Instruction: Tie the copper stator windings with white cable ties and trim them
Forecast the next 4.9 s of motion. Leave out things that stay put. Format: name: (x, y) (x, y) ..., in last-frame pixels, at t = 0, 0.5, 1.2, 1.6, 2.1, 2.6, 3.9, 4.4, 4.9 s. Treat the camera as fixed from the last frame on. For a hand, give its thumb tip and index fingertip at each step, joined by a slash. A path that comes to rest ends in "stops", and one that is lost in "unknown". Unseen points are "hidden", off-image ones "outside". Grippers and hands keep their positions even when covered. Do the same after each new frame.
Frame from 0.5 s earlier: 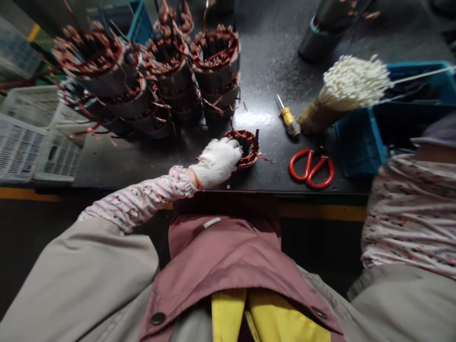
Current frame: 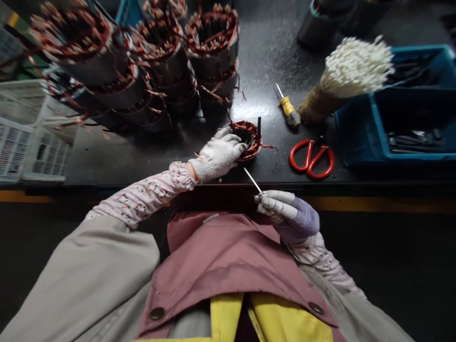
white cable tie: (253, 181) (250, 179) (251, 160) (248, 161) (250, 151) hidden (305, 152) (305, 143) (303, 148)
white cable tie: hidden hidden hidden hidden hidden hidden (287, 134) (267, 181) (249, 167)
left hand: (233, 162)/(243, 147) (241, 163)/(247, 143) (244, 156)/(249, 148) (246, 156)/(250, 159) (246, 155)/(250, 154) (235, 156)/(248, 152) (243, 164)/(249, 158) (246, 165)/(251, 151) (246, 163)/(251, 145)
right hand: (259, 209)/(257, 205) (256, 216)/(252, 212) (247, 169)/(250, 168) (241, 164)/(245, 169) (246, 164)/(250, 168) (300, 103)/(288, 114) (274, 198)/(273, 195) (267, 217)/(266, 215) (253, 189)/(249, 186)

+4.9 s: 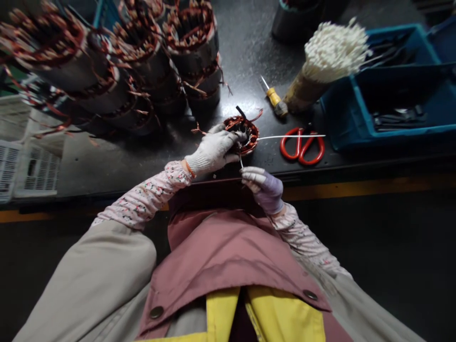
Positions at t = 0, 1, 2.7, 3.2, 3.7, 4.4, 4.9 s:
copper-wound stator: (239, 136) (237, 136) (245, 140) (247, 137) stops
white cable tie: (291, 137) (289, 137) (297, 116) (293, 102) (295, 92) stops
white cable tie: (241, 161) (241, 156) (299, 140) (303, 124) (302, 118) stops
white cable tie: hidden hidden hidden (261, 168) (251, 177) (254, 175) (252, 173)
left hand: (238, 158)/(241, 140) (238, 151)/(242, 153) (236, 158)/(243, 149) (239, 156)/(249, 148) (240, 156)/(251, 143) stops
right hand: (247, 182)/(243, 180) (235, 155)/(239, 159) unknown

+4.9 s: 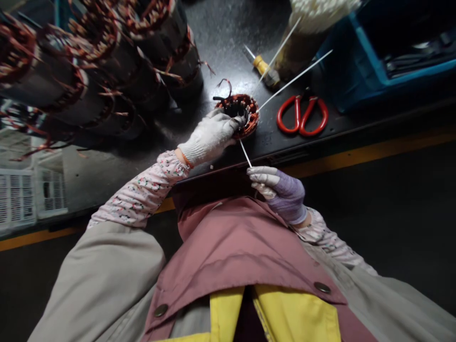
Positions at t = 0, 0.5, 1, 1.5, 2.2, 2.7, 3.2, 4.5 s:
copper-wound stator: (239, 116) (236, 110) (232, 106) (229, 109) (231, 115) (207, 129) (214, 123) (211, 113)
red-handled scissors: (303, 113) (303, 113) (303, 113) (303, 113) (303, 113) (307, 133) (267, 155) (286, 132)
white cable tie: (279, 51) (274, 54) (273, 53) (269, 54) (271, 61) (228, 65) (238, 64) (251, 70)
white cable tie: (295, 79) (292, 79) (292, 78) (289, 78) (289, 102) (257, 94) (267, 96) hidden
white cable tie: (246, 155) (238, 123) (241, 138) (242, 142) (250, 155) (250, 163) (250, 164) hidden
left hand: (234, 140)/(242, 120) (237, 135)/(235, 110) (238, 133)/(242, 134) (237, 134)/(242, 134) (232, 145)/(239, 123) (225, 152)/(224, 140) (222, 149)/(225, 142) (240, 129)/(239, 121)
right hand: (251, 179)/(246, 175) (240, 158)/(233, 157) (237, 142)/(240, 148) (236, 135)/(242, 138) (302, 98)/(305, 101) (302, 142)/(308, 128) (260, 156)/(254, 139) (276, 135)/(272, 118)

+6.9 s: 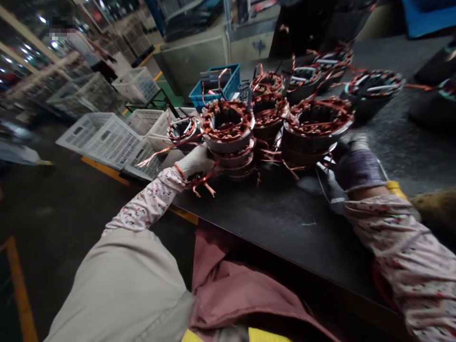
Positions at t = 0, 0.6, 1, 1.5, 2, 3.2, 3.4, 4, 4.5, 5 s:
copper-wound stator: (228, 125) (273, 137) (353, 230) (331, 248) (337, 234) (326, 237) (326, 240) (324, 239) (323, 233) (324, 233)
stack of stators: (235, 161) (251, 151) stops
white cable tie: hidden hidden hidden hidden hidden hidden hidden (326, 250) (317, 279) (317, 277)
left hand: (226, 167)/(227, 145) (264, 158)/(263, 112) (299, 229)/(315, 167) (298, 239)/(311, 216) (302, 248)/(310, 233) (298, 243)/(304, 232) (295, 239)/(311, 228) (296, 240)/(309, 229) (301, 240)/(311, 228) (302, 240)/(313, 226)
right hand: (355, 133)/(322, 139) (381, 200)/(364, 189) (431, 292)/(429, 266) (346, 237)/(336, 236) outside unknown

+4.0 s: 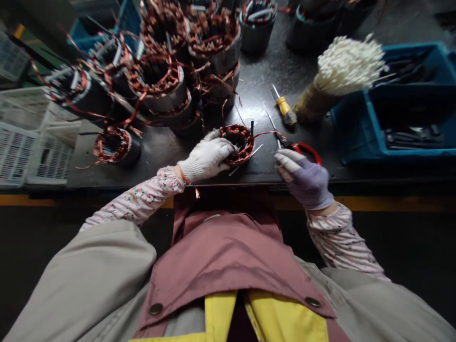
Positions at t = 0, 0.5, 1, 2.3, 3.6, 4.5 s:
white cable tie: (247, 160) (240, 179) (241, 178) (239, 160) (247, 154) (285, 141)
left hand: (229, 165)/(235, 152) (232, 163)/(236, 150) (232, 162)/(238, 148) (237, 155)/(241, 155) (220, 158)/(230, 148) (242, 157)/(241, 151)
right hand: (281, 163)/(278, 155) (248, 214)/(240, 210) (250, 213)/(243, 209) (234, 162)/(237, 166) (223, 188)/(223, 176) (258, 214)/(259, 215)

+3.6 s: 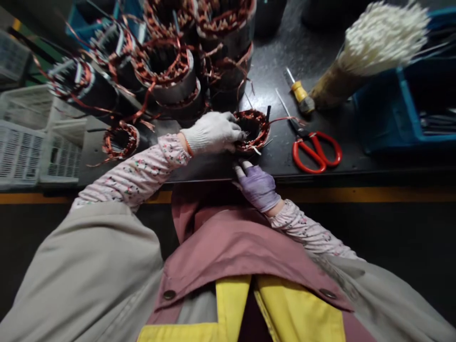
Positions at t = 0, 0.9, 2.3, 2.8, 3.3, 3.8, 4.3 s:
copper-wound stator: (251, 130) (257, 136) (260, 134) stops
white cable tie: (261, 147) (305, 132) (308, 128) (307, 127) (312, 128) stops
white cable tie: hidden (269, 185) (264, 172) (264, 142) (260, 157) (258, 166) (260, 156)
left hand: (231, 152)/(242, 141) (256, 150)/(255, 144) (256, 152)/(261, 139) (254, 151)/(260, 127) (259, 150)/(263, 150) stops
right hand: (235, 183)/(235, 171) (277, 210)/(279, 211) (266, 202)/(268, 201) (260, 170)/(261, 168) (256, 161)/(256, 164) stops

